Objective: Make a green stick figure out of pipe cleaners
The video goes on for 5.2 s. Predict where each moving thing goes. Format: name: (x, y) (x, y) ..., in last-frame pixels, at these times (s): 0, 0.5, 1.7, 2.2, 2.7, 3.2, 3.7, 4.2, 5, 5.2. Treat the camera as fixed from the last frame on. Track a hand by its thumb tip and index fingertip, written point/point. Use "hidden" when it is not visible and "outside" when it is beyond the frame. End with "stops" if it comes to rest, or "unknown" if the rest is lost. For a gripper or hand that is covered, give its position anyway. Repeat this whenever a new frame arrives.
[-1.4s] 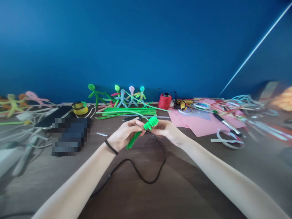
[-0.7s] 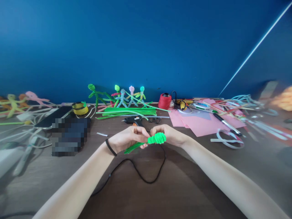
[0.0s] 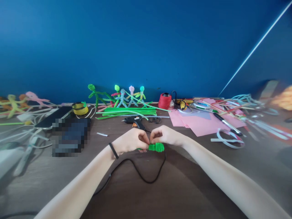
green pipe cleaner bundle with coiled head: (150, 147) (147, 141) (140, 137) (141, 138) (141, 139) (141, 141) (142, 139) (141, 139) (140, 142) (139, 142)
left hand: (148, 149)/(149, 146) (144, 142)/(143, 139) (146, 136)/(142, 133) (145, 136)/(143, 134) (146, 134)/(148, 134) (148, 133)/(149, 138) (148, 133)/(150, 136) (146, 131)/(147, 133) (149, 137)/(147, 137) (149, 136)/(147, 137)
right hand: (151, 144)/(150, 144) (150, 139)/(149, 138) (150, 135)/(147, 135) (149, 136)/(148, 135) (149, 136)/(149, 136) (149, 137)/(149, 138) (151, 136)/(148, 129) (151, 134)/(148, 131) (150, 138)/(146, 135) (150, 138)/(146, 135)

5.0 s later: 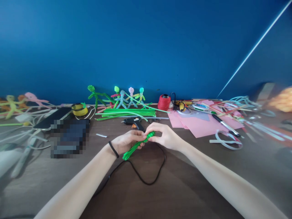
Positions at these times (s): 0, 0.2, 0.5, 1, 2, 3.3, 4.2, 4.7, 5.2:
green pipe cleaner bundle with coiled head: (139, 144) (138, 143) (138, 144) (139, 143) (139, 141) (139, 132) (146, 135) (151, 138) (150, 138)
left hand: (148, 139)/(146, 139) (148, 138)/(146, 138) (149, 138)/(148, 137) (150, 139)/(149, 136) (149, 135)/(148, 133) (145, 128)/(144, 122) (149, 131)/(151, 132) (158, 135)/(158, 137) (157, 135)/(157, 137)
right hand: (149, 140)/(145, 137) (149, 140)/(145, 136) (148, 143)/(146, 139) (148, 141)/(149, 141) (147, 138)/(146, 135) (148, 135)/(146, 136) (149, 128)/(145, 128) (151, 129)/(151, 129) (149, 129)/(150, 130)

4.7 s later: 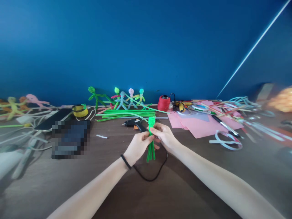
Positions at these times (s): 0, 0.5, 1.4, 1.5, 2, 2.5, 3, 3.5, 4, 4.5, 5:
green pipe cleaner bundle with coiled head: (151, 139) (150, 139) (148, 140) (148, 140) (145, 138) (142, 137) (142, 137) (142, 137) (142, 138) (142, 138) (136, 139)
long green pipe cleaner: hidden hidden hidden hidden hidden hidden hidden hidden (126, 108) (127, 98) (126, 85)
left hand: (158, 136)/(158, 137) (157, 136)/(157, 138) (152, 135)/(153, 135) (151, 134)/(152, 134) (149, 133)/(148, 135) (147, 133)/(149, 135) (147, 134)/(149, 137) (147, 134)/(149, 137) (147, 135)/(149, 137) (148, 135)/(150, 138) (146, 138)/(146, 141)
right hand: (151, 130)/(151, 130) (149, 130)/(150, 131) (149, 131)/(146, 133) (149, 130)/(147, 135) (148, 131)/(144, 131) (156, 117)/(151, 115) (150, 112)/(143, 104) (149, 110)/(144, 107) (145, 111)/(142, 112) (146, 105)/(146, 105) (154, 97)/(152, 98)

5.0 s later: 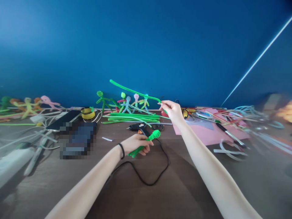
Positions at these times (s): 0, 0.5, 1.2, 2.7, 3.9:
green pipe cleaner bundle with coiled head: (144, 144) (125, 142) (124, 145) stops
long green pipe cleaner: (135, 92) (137, 111) (142, 115) (139, 117) (129, 112)
black-handled scissors: (157, 127) (157, 127) (157, 127) (173, 126) (154, 128)
left hand: (153, 143)/(152, 146) (133, 133)/(128, 139) (132, 121)/(132, 127) (130, 124)/(132, 128) (124, 120)/(127, 121)
right hand: (162, 104)/(159, 105) (156, 114)/(155, 116) (160, 121)/(159, 123) (168, 128)/(171, 125) (156, 129)/(148, 123)

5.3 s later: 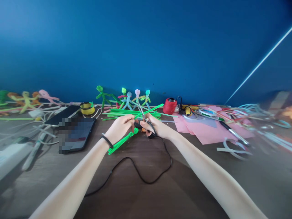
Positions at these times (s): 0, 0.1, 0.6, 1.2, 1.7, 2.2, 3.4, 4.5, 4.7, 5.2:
long green pipe cleaner: (139, 116) (139, 116) (138, 117) (138, 117) (137, 118) (138, 119) (114, 143) hidden hidden hidden
black-handled scissors: (146, 120) (146, 121) (141, 123) (140, 125) (140, 125) (140, 126) (148, 121) (169, 120) (169, 121) (170, 126)
left hand: (134, 122)/(134, 130) (135, 122)/(133, 129) (137, 119)/(134, 126) (136, 121)/(135, 127) (135, 121)/(135, 126) (135, 123)/(136, 128) (134, 123)/(135, 129) (142, 117)/(143, 118) (151, 134)/(150, 134) (151, 135)/(149, 141)
right hand: (139, 125)/(145, 123) (139, 126)/(145, 124) (137, 130)/(143, 127) (135, 130)/(138, 129) (136, 132)/(137, 132) (141, 134)/(143, 135) (146, 126)/(147, 129) (160, 121)/(167, 119) (164, 125)/(169, 119) (170, 132)/(168, 120)

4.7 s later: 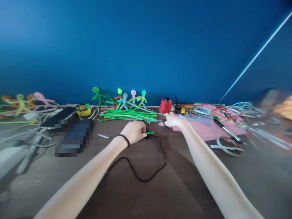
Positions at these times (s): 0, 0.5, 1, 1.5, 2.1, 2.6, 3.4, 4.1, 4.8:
short green pipe cleaner piece: (147, 133) (144, 133) (143, 134) (140, 144) (140, 139) (142, 135) (142, 136) (143, 134) (142, 129)
black-handled scissors: (163, 121) (165, 126) (162, 136) stops
left hand: (146, 134)/(144, 134) (145, 135)/(143, 141) (143, 137)/(144, 141) (142, 144)/(143, 149) (141, 140)/(143, 141) (143, 136)/(141, 137) (142, 135)/(142, 140) (142, 134)/(142, 136) (142, 131)/(140, 135)
right hand: (158, 125)/(164, 119) (164, 132)/(163, 120) (143, 135)/(146, 138) (145, 141)/(149, 143) (143, 127)/(144, 134) (144, 134)/(144, 133) (146, 139)/(145, 137) (145, 138)/(146, 137) (144, 133)/(143, 134)

